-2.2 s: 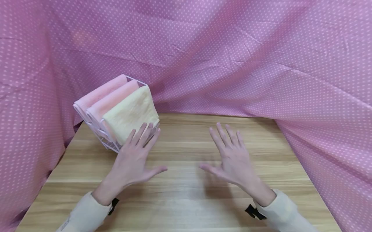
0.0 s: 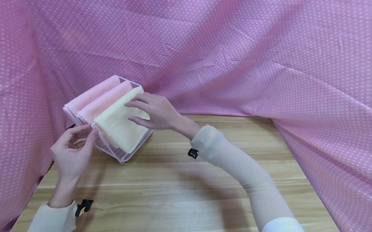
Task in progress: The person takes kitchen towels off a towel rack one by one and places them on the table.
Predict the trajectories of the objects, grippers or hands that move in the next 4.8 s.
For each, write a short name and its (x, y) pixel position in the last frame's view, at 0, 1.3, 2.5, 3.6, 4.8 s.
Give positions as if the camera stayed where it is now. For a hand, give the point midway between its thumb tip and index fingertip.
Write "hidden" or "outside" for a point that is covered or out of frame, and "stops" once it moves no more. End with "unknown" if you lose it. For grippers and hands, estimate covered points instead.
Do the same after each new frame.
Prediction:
pale yellow towel: (123, 120) (123, 120) (125, 125) (125, 118) (131, 103)
right hand: (125, 112) (115, 109) (117, 106) (123, 96) (135, 78)

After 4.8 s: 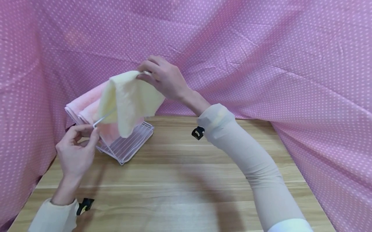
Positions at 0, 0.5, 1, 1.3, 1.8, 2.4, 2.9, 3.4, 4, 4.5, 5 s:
pale yellow towel: (131, 99) (139, 93) (156, 85) (171, 89) (181, 105) (184, 123) (181, 136) (177, 153) (175, 164) (176, 160) (176, 155)
right hand: (137, 76) (146, 71) (164, 61) (175, 65) (185, 86) (186, 107) (181, 122) (174, 138) (171, 145) (172, 138) (171, 133)

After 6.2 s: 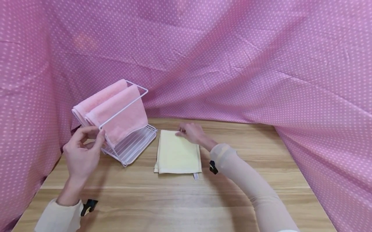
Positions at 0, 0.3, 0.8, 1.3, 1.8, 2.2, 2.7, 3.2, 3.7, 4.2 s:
right hand: (174, 134) (173, 134) (172, 135) (171, 130) (164, 120) (155, 104) (135, 99) (119, 99) (111, 102) (112, 102)

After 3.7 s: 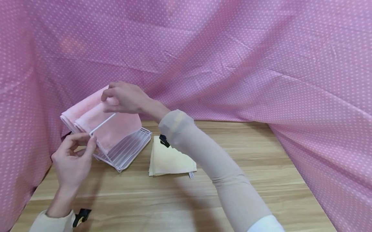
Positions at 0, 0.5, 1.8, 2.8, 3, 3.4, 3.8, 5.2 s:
pink towel: (111, 120) (110, 120) (107, 118) (106, 108) (106, 107) (105, 100) (109, 95) (165, 90)
right hand: (102, 106) (102, 106) (103, 100) (107, 88) (109, 85) (112, 76) (120, 68) (167, 64)

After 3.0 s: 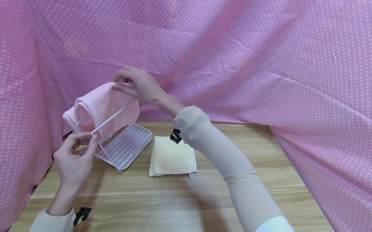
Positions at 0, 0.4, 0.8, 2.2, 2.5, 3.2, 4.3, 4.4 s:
pink towel: (109, 108) (109, 101) (112, 96) (168, 92) (175, 104) (194, 131) (219, 155) (220, 157)
right hand: (112, 86) (115, 77) (124, 70) (170, 66) (179, 82) (197, 115) (221, 141) (222, 143)

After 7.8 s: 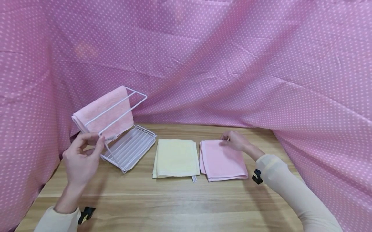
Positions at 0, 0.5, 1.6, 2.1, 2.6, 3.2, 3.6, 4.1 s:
right hand: (217, 143) (215, 139) (170, 112) (142, 108) (118, 105) (108, 102) (105, 100) (98, 103)

